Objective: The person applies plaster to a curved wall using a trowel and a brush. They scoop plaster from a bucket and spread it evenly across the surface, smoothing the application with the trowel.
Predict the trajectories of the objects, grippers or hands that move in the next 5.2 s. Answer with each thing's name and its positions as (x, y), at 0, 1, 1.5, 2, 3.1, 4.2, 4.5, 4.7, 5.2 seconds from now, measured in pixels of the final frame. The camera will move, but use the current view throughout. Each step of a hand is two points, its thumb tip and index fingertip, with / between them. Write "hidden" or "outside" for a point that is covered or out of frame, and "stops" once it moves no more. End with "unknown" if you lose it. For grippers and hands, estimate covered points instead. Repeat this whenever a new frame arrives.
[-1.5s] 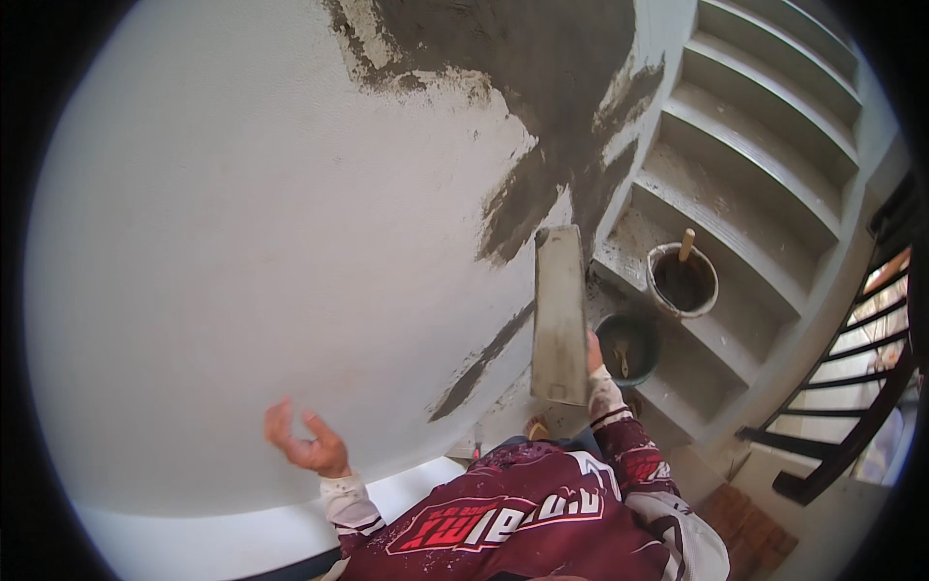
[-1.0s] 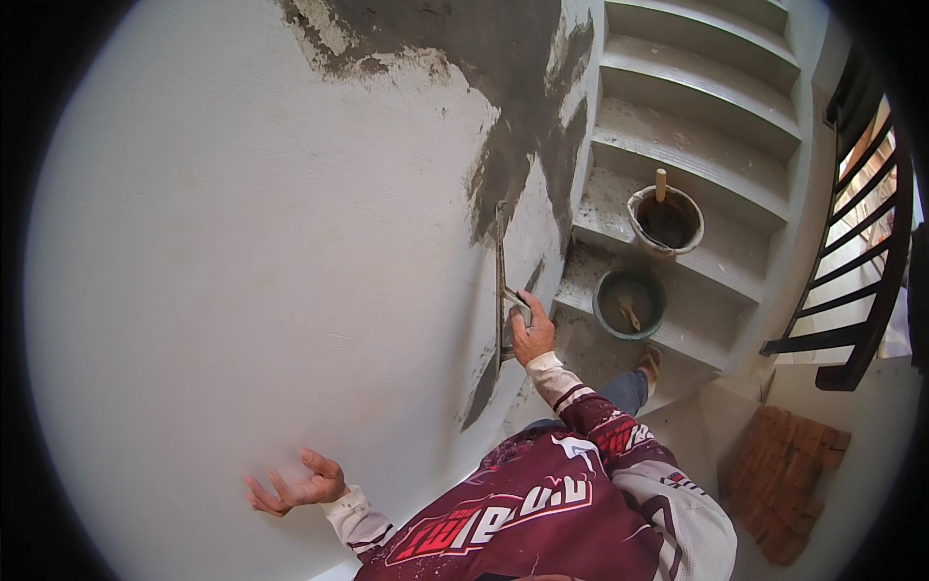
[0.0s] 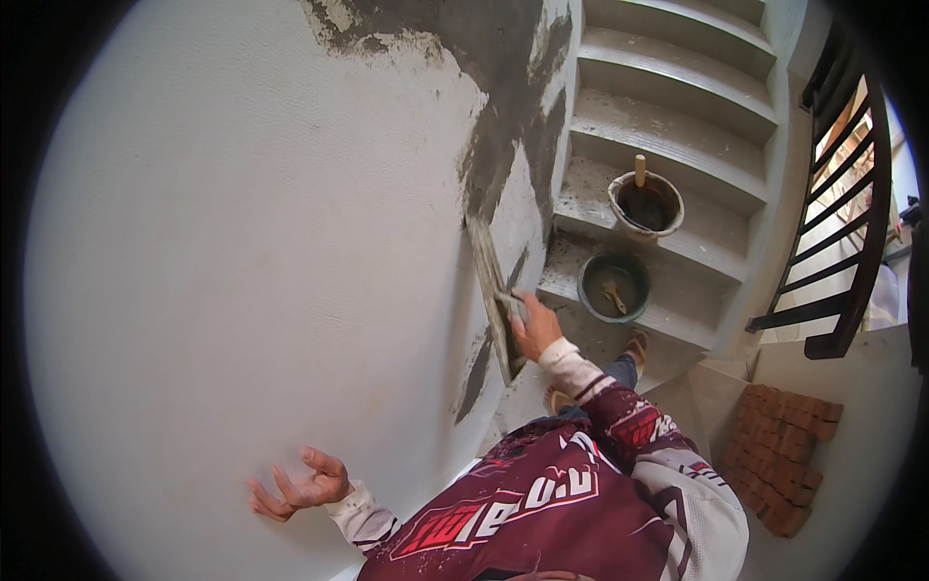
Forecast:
long rectangular plastering trowel: (495, 298) (495, 276) (530, 275) (509, 299) (491, 221) (624, 303) (611, 296) (614, 299) (549, 245)
left hand: (299, 453)/(273, 464) (297, 453)/(276, 463) (296, 453)/(273, 465) (296, 452)/(273, 464) (289, 449)/(266, 470) (332, 331)/(281, 342) (338, 324)/(271, 335) (327, 340)/(268, 353) (351, 338)/(295, 347)
right hand: (514, 316)/(517, 293) (511, 298)/(520, 274) (543, 290)/(544, 278) (533, 308)/(534, 286) (500, 247)/(506, 231) (632, 312)/(641, 313) (620, 298)/(625, 298) (624, 302)/(630, 301) (567, 268)/(571, 256)

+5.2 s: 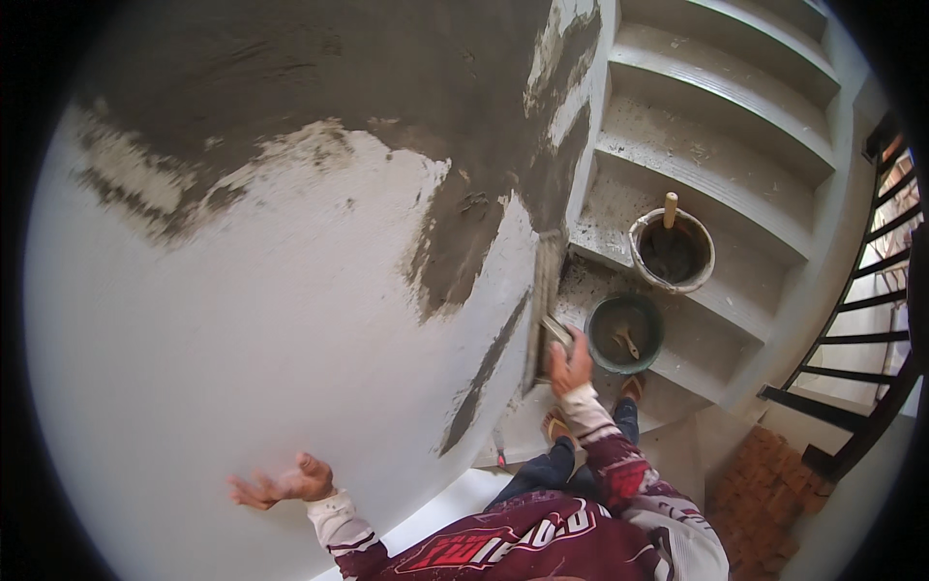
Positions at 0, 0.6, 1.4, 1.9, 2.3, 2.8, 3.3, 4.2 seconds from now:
long rectangular plastering trowel: (543, 312) (501, 154) (479, 224) (451, 247) (445, 311) (446, 280) (441, 336) (488, 166)
left hand: (298, 453)/(249, 469) (265, 490)/(233, 500) (272, 499)/(234, 508) stops
right hand: (558, 344)/(568, 325) (500, 204)/(500, 190) (488, 258)/(491, 235) (475, 278)/(474, 250) (458, 331)/(456, 305) (464, 317)/(461, 290) (454, 359)/(451, 330) (506, 205)/(510, 182)

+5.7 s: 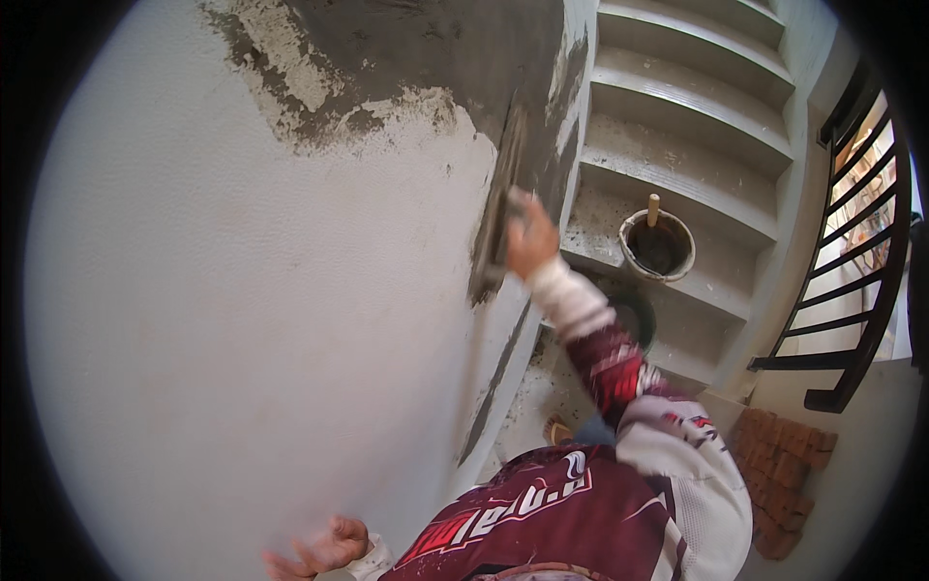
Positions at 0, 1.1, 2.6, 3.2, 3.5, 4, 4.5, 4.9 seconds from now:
long rectangular plastering trowel: (499, 200) (499, 224) (503, 239) (492, 316) (527, 220) (506, 321) (505, 340) (509, 330)
right hand: (519, 227)/(519, 202) (517, 260)/(515, 233) (512, 272)/(514, 248) (501, 321)/(506, 299) (533, 240)/(538, 226) (516, 350)/(513, 329) (523, 350)/(520, 331) (527, 340)/(525, 320)

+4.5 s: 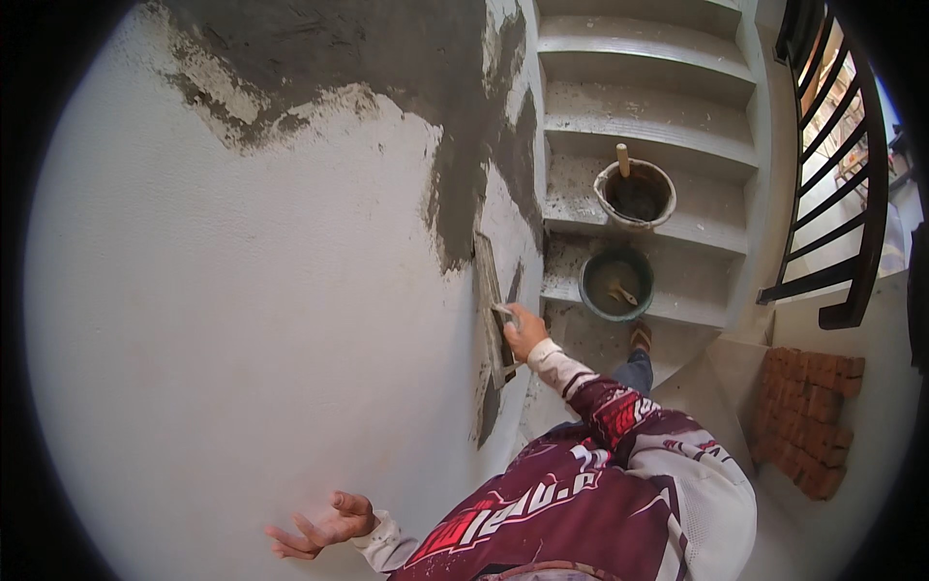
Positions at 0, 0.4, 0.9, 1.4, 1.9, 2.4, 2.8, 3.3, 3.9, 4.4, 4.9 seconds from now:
long rectangular plastering trowel: (492, 309) (494, 299) (493, 245) (493, 267) (464, 311) (462, 301) (456, 231) (441, 225) (437, 183) (461, 97) (470, 176)
left hand: (334, 496)/(291, 513) (327, 496)/(287, 512) (321, 491)/(284, 508) (321, 488)/(284, 507) (324, 494)/(286, 507) (326, 493)/(285, 508) (312, 482)/(275, 504) (319, 480)/(280, 505) (321, 487)/(285, 508) (323, 495)/(288, 514) (328, 492)/(290, 510)
right hand: (510, 316)/(505, 298) (513, 305)/(508, 287) (513, 269)/(511, 250) (513, 270)/(514, 248) (476, 326)/(475, 302) (478, 320)/(473, 295) (479, 250)/(472, 224) (467, 251)/(456, 224) (466, 199)/(459, 170) (482, 125)/(480, 109) (484, 185)/(485, 165)

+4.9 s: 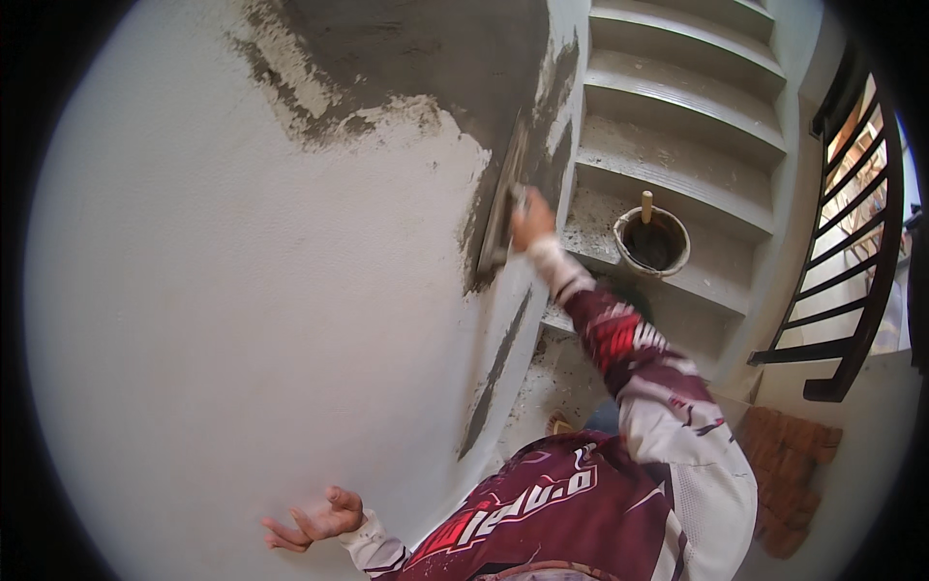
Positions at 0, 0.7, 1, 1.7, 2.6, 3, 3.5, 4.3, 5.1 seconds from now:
long rectangular plastering trowel: (502, 200) (515, 142) (475, 345) (630, 335) (619, 334) (628, 339) (598, 300) outside (491, 215)
left hand: (327, 491)/(288, 504) (322, 480)/(283, 493) (308, 472)/(269, 488) (306, 475)/(258, 490) (297, 480)/(252, 505) (302, 476)/(262, 497) (311, 475)/(269, 486) (323, 491)/(290, 511) (317, 484)/(279, 500)
right hand: (515, 212)/(519, 193) (526, 156)/(528, 142) (492, 374)/(494, 346) (647, 343)/(653, 340) (622, 335)/(626, 331) (635, 328)/(640, 336) (610, 317)/(620, 303) outside (507, 242)/(508, 218)

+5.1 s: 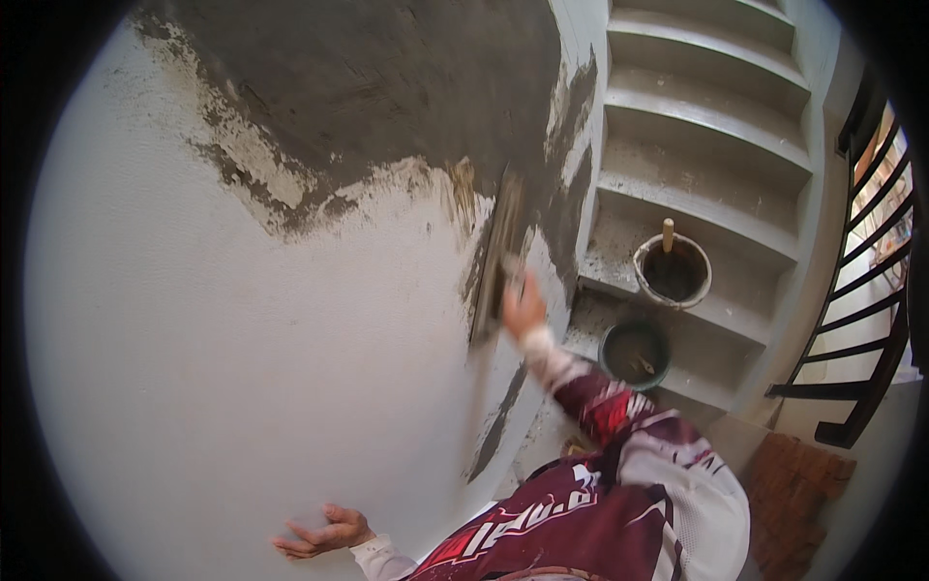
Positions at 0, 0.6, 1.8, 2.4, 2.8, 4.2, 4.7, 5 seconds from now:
long rectangular plastering trowel: (496, 259) (486, 256) (501, 225) (496, 220) (475, 340) (626, 359) (633, 360) (636, 357)
left hand: (321, 508)/(287, 519) (322, 508)/(288, 520) (323, 509)/(286, 524) (329, 514)/(292, 528) (337, 517)/(298, 526) (320, 498)/(281, 515) (310, 507)/(271, 532) (309, 511)/(270, 531)
right hand: (513, 285)/(514, 261) (506, 287)/(504, 263) (511, 269)/(515, 244) (517, 238)/(523, 215) (490, 360)/(493, 332) (632, 364)/(644, 358) (646, 357)/(649, 361) (642, 362)/(644, 361)

